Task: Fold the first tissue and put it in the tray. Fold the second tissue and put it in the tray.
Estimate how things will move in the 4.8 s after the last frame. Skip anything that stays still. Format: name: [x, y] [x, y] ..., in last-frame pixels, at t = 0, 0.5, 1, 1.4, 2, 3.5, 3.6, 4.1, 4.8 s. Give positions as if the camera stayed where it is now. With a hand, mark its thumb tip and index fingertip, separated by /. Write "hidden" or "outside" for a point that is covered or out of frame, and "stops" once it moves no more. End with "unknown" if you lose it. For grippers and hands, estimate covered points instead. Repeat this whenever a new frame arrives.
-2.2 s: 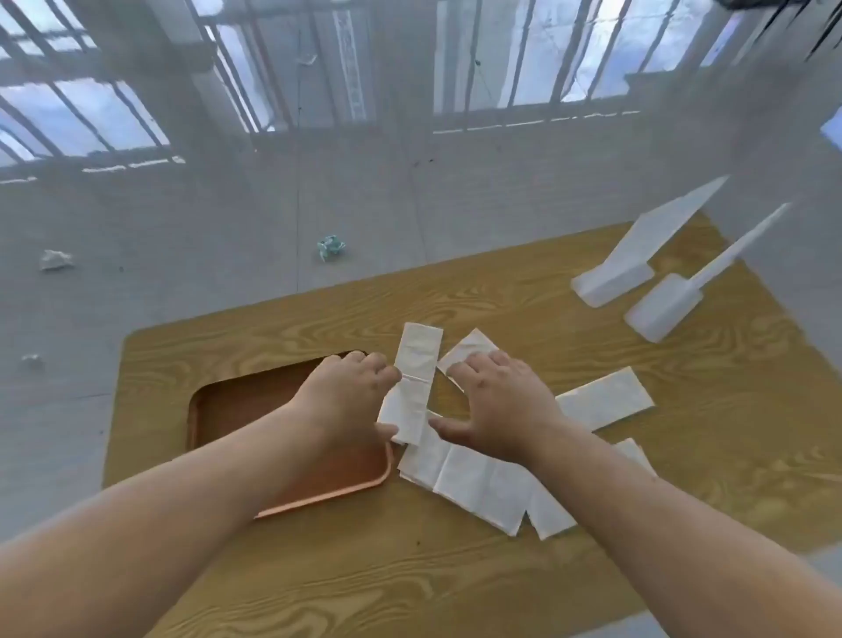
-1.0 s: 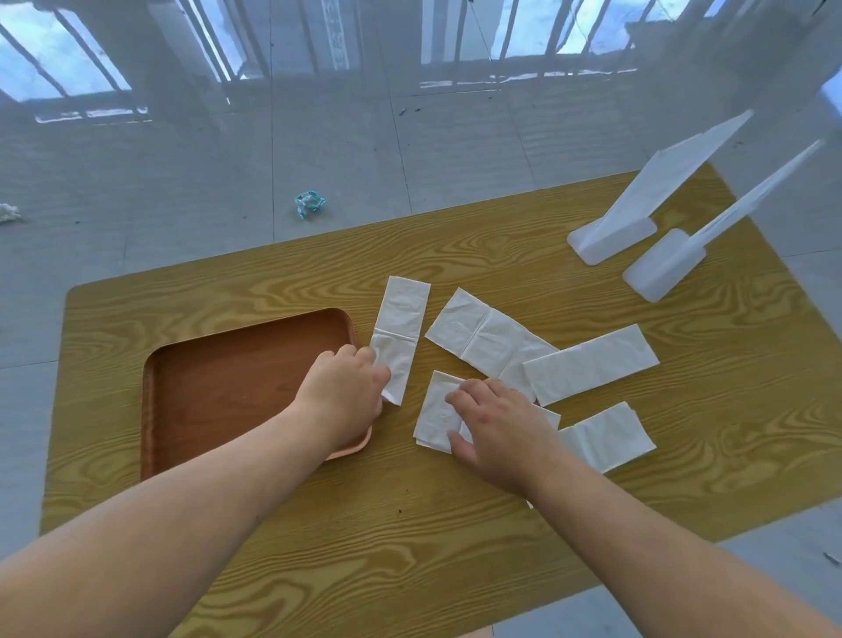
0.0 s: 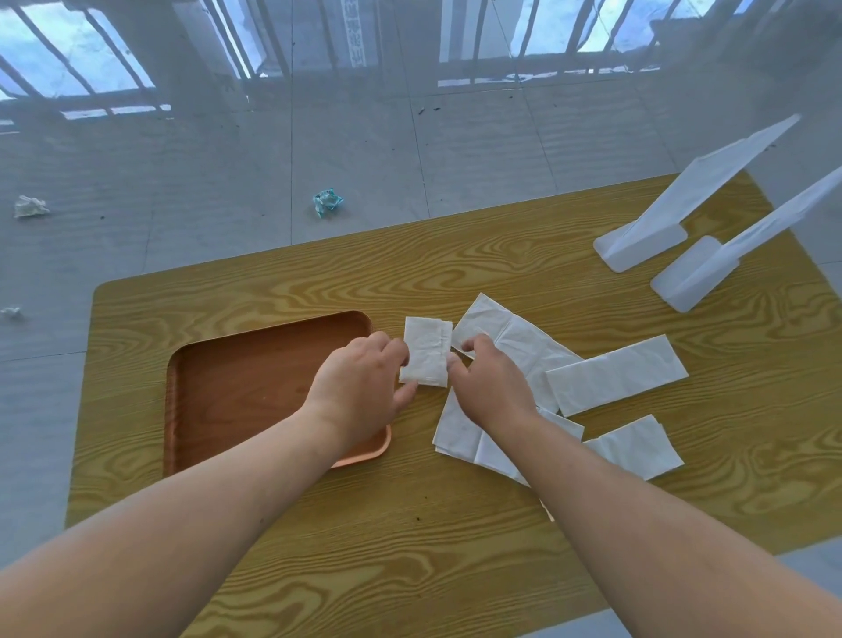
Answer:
white paper tissue: [426, 351] [430, 346] [416, 338] [313, 384] [283, 401] stops
white paper tissue: [474, 439] [474, 439] [474, 439] [474, 439] [474, 439] [476, 421] [480, 420] [490, 422] [472, 406]
left hand: [419, 375]/[403, 353] [418, 366]/[411, 370] [386, 330]/[403, 335] [281, 384]/[281, 391] [257, 398]/[245, 402] [433, 382]/[437, 365] [440, 376]/[445, 355] [454, 390]/[438, 362] [451, 375]/[444, 353]
right hand: [452, 351]/[463, 347] [461, 372]/[458, 368] [432, 341]/[416, 345] [342, 380]/[341, 387] [318, 382]/[335, 394] [502, 458]/[484, 417] [500, 458]/[484, 417] [511, 452]/[493, 421] [485, 451]/[465, 422]

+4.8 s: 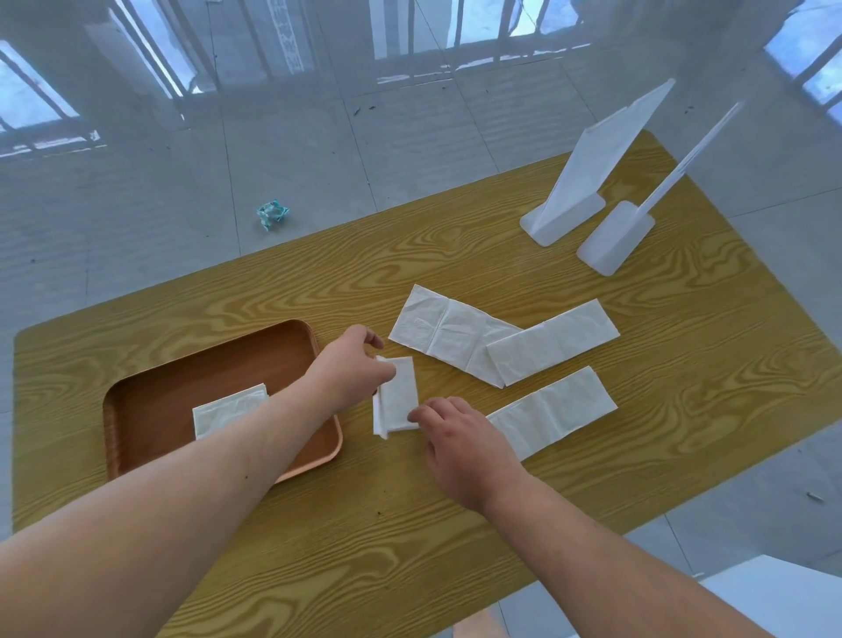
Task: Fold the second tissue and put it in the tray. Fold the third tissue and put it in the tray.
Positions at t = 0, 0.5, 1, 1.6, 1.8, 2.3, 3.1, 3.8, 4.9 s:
white paper tissue: [397, 395] [409, 394] [396, 382] [393, 385] [397, 396] [406, 421] [390, 352] [225, 413] [223, 415]
white paper tissue: [455, 333] [455, 333] [455, 333] [455, 333] [455, 333] [455, 333] [455, 333] [455, 333] [397, 367]
left hand: [390, 368]/[383, 347] [407, 383]/[374, 337] [385, 370]/[379, 370] [386, 373]/[379, 330] [390, 373]/[378, 357] [399, 395]/[379, 382] [365, 353]/[363, 329] [203, 418]/[191, 441] [347, 377]/[325, 355]
right hand: [432, 436]/[411, 412] [445, 433]/[423, 406] [434, 420]/[420, 374] [424, 410]/[410, 388] [429, 418]/[412, 388] [419, 424]/[424, 407] [405, 366]/[405, 363] [266, 397]/[278, 408] [378, 419]/[367, 380]

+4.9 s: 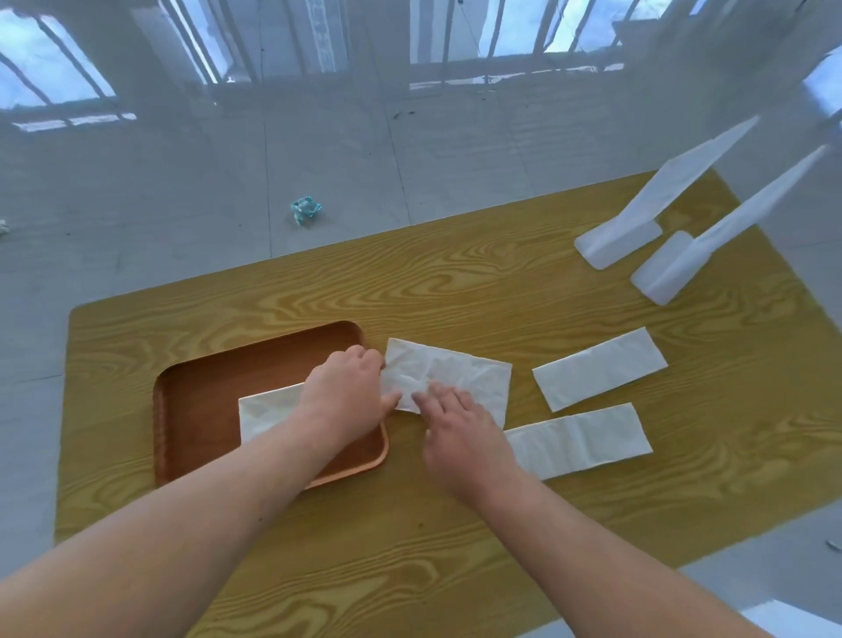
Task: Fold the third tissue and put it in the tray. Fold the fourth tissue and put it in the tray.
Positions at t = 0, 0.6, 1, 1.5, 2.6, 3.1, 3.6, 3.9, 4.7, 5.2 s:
white paper tissue: [447, 379] [455, 395] [463, 390] [455, 396] [439, 395] [302, 408] [297, 413] [276, 414] stops
white paper tissue: [576, 442] [576, 442] [576, 442] [576, 442] [576, 442] [576, 442] [576, 442] [576, 442] [464, 416] [462, 419]
left hand: [402, 385]/[379, 360] [430, 387]/[408, 362] [466, 326]/[447, 351] [437, 385]/[426, 381] [422, 392]/[422, 374] [269, 408]/[259, 425] [260, 414]/[238, 429] [376, 410]/[352, 420] [447, 414]/[430, 397] [474, 413]/[473, 393]
right hand: [430, 430]/[418, 390] [509, 435]/[485, 396] [494, 436]/[476, 398] [500, 430]/[480, 403] [469, 398]/[462, 394] [328, 407]/[336, 420] [325, 403]/[346, 421] [482, 439]/[487, 429] [503, 441]/[488, 414] [503, 425]/[490, 399]

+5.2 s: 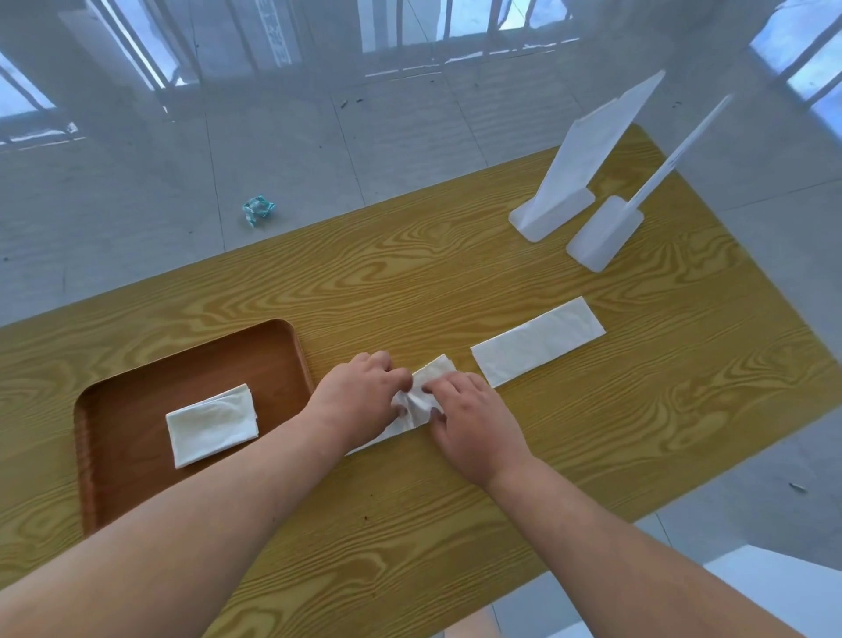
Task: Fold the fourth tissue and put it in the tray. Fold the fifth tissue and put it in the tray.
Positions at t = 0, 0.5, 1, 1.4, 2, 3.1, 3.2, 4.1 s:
white paper tissue: [413, 406] [400, 407] [393, 414] [406, 378] [386, 374] [201, 427] [200, 427] [205, 422]
left hand: [410, 399]/[410, 379] [404, 408]/[396, 365] [384, 408]/[379, 390] [383, 356]/[375, 360] [366, 380]/[367, 385] [181, 418]/[162, 436] [183, 419]/[161, 437] [463, 402]/[474, 355]
right hand: [436, 408]/[424, 383] [413, 406]/[415, 373] [404, 423]/[404, 392] [408, 378]/[404, 377] [403, 384]/[399, 382] [242, 411]/[252, 426] [240, 411]/[253, 425] [510, 379]/[511, 347]

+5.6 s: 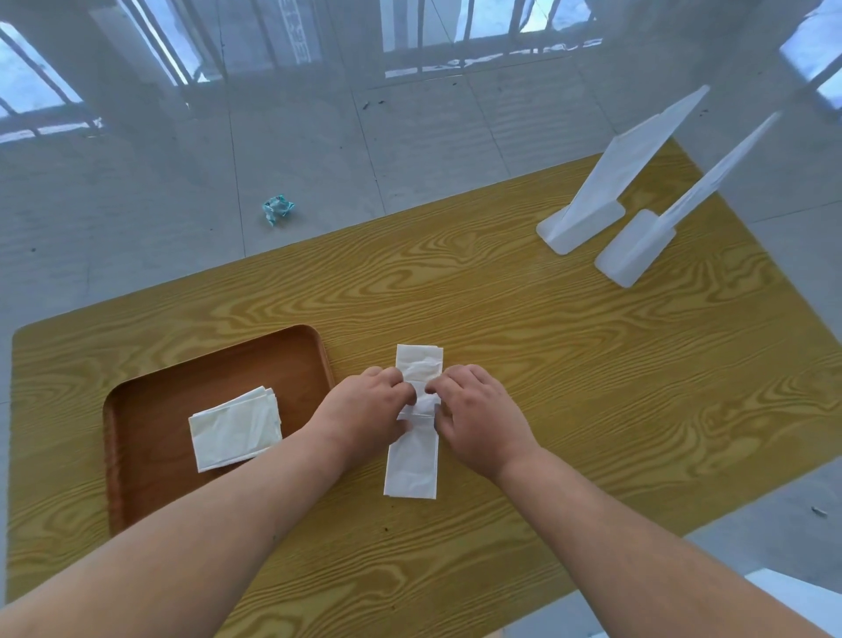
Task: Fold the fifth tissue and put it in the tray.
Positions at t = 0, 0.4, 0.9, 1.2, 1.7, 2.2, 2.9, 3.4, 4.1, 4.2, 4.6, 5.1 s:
white paper tissue: [417, 418] [414, 420] [422, 392] [422, 407] [438, 411] [414, 411] [418, 409] [418, 408] [432, 409] [429, 403] [422, 416] [422, 414]
left hand: [414, 412]/[418, 389] [416, 407]/[413, 399] [412, 366]/[404, 361] [400, 391]/[396, 371] [421, 411]/[411, 355] [401, 426]/[394, 389] [406, 432]/[402, 416] [427, 425]/[415, 389] [415, 419]/[426, 396] [412, 418]/[411, 395] [414, 414]/[414, 365] [410, 409]/[412, 383]
right hand: [440, 406]/[429, 389] [430, 419]/[429, 392] [426, 392]/[421, 375] [432, 403]/[428, 379] [464, 403]/[478, 385] [445, 402]/[444, 395] [434, 412]/[429, 398] [437, 404]/[429, 401] [445, 393]/[448, 397] [450, 388]/[456, 381] [448, 398]/[448, 399] [435, 401]/[438, 378]

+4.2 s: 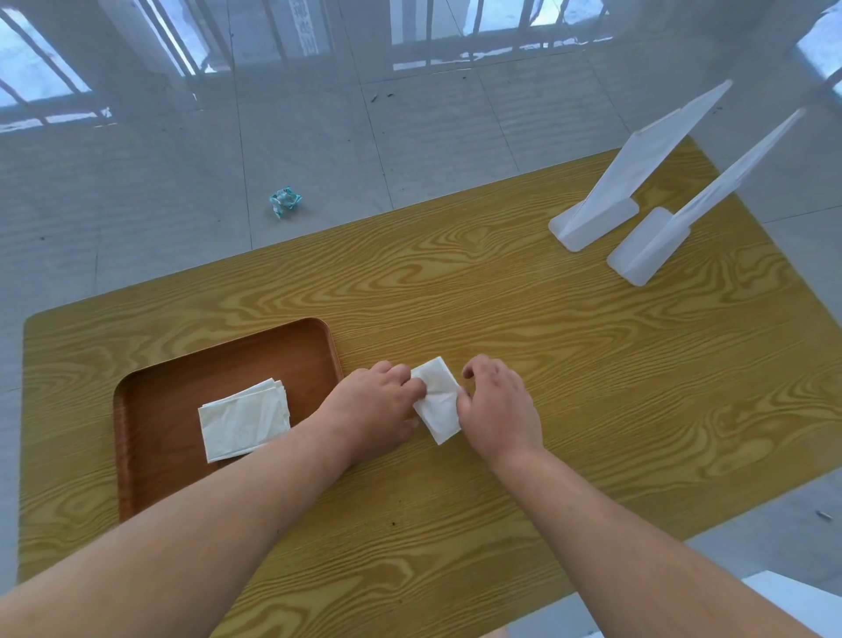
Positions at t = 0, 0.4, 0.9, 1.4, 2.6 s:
white paper tissue: [438, 399] [431, 412] [430, 409] [321, 389] [238, 421]
left hand: [421, 413]/[420, 390] [423, 409]/[424, 360] [419, 404]/[422, 378] [297, 372]/[299, 389] [206, 413]/[189, 431]
right hand: [460, 384]/[466, 377] [457, 394]/[458, 395] [444, 396]/[448, 374] [345, 382]/[342, 384] [271, 406]/[286, 421]

